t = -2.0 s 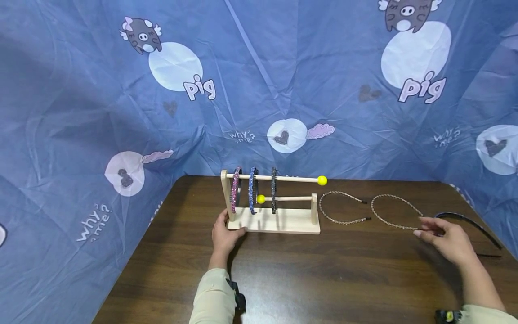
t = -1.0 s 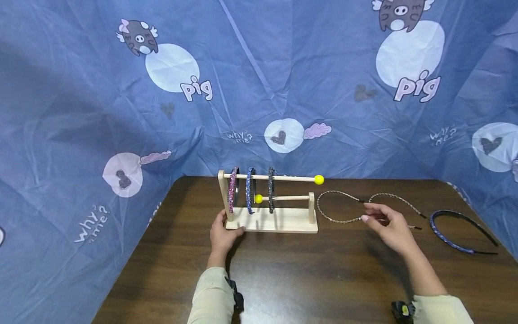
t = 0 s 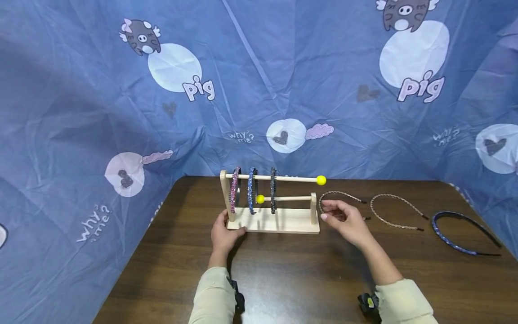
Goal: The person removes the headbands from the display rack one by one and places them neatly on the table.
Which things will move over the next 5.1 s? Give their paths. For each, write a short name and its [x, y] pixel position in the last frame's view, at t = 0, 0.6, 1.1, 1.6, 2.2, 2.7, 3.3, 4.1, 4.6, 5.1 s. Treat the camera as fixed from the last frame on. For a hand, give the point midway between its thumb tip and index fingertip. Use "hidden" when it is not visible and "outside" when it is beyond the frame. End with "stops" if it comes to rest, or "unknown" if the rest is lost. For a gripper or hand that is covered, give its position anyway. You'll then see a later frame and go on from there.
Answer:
black rhinestone headband: [274, 187] [274, 187] [274, 187] [274, 187] [274, 186] [283, 183] [298, 179] [323, 176] [332, 191] [332, 208]
right hand: [317, 207] [301, 205] [286, 203] [273, 201] [269, 202] [277, 199] [291, 194] [316, 194] [323, 207] [324, 223]

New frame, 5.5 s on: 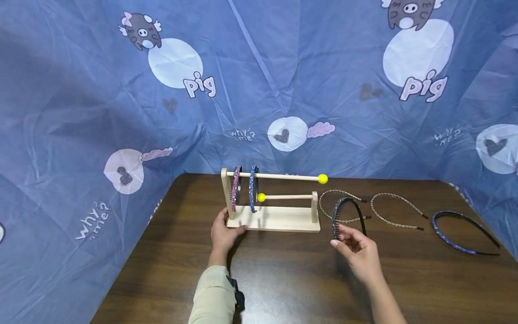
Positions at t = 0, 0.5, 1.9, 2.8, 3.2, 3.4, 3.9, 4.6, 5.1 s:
black rhinestone headband: [335, 216] [330, 226] [325, 246] stops
right hand: [329, 232] [326, 241] [328, 255] [297, 228] [279, 220] [273, 215] [260, 201] [250, 201] [253, 198]

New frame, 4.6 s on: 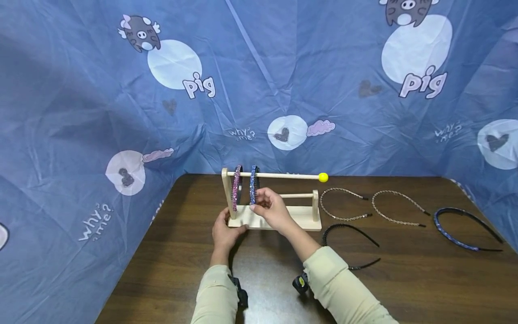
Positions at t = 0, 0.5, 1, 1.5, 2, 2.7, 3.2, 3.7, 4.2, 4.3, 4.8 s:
blue rhinestone headband: [253, 185] [256, 181] [274, 173] [288, 173] [309, 172] [326, 168] [340, 172] [354, 187] [363, 199] [366, 200] [373, 212]
right hand: [250, 200] [254, 197] [270, 192] [283, 192] [300, 189] [315, 188] [327, 192] [340, 205] [349, 217] [352, 218] [361, 229]

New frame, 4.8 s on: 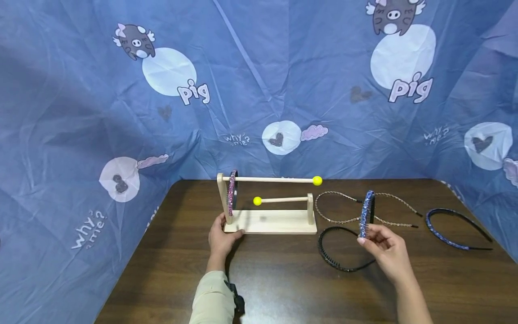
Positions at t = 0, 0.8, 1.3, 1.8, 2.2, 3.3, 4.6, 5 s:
blue rhinestone headband: [366, 213] [382, 225] [383, 232] [381, 239] [380, 246] stops
right hand: [354, 230] [374, 243] [380, 248] [382, 254] [382, 261] [380, 254] [311, 219] [294, 215]

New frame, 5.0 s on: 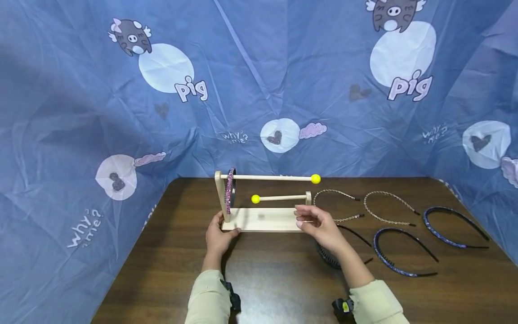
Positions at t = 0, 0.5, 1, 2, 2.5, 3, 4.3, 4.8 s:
pink rhinestone headband: [229, 189] [229, 189] [229, 189] [229, 189] [235, 189] [236, 187] [276, 167] [302, 163]
right hand: [292, 213] [276, 208] [259, 202] [232, 200] [235, 203] [237, 200] [271, 186] [292, 182]

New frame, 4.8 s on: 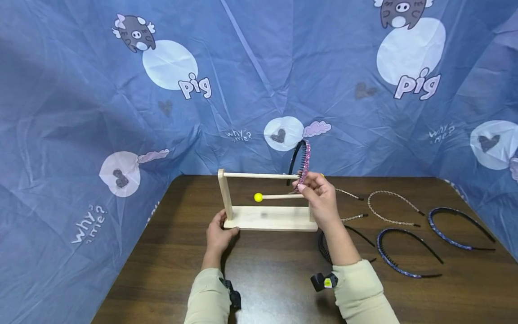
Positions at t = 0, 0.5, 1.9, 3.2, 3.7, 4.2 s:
pink rhinestone headband: [306, 162] [328, 160] [341, 202] [283, 242] [275, 251] [275, 255]
right hand: [295, 181] [314, 179] [326, 218] [292, 248] [288, 263] [289, 270]

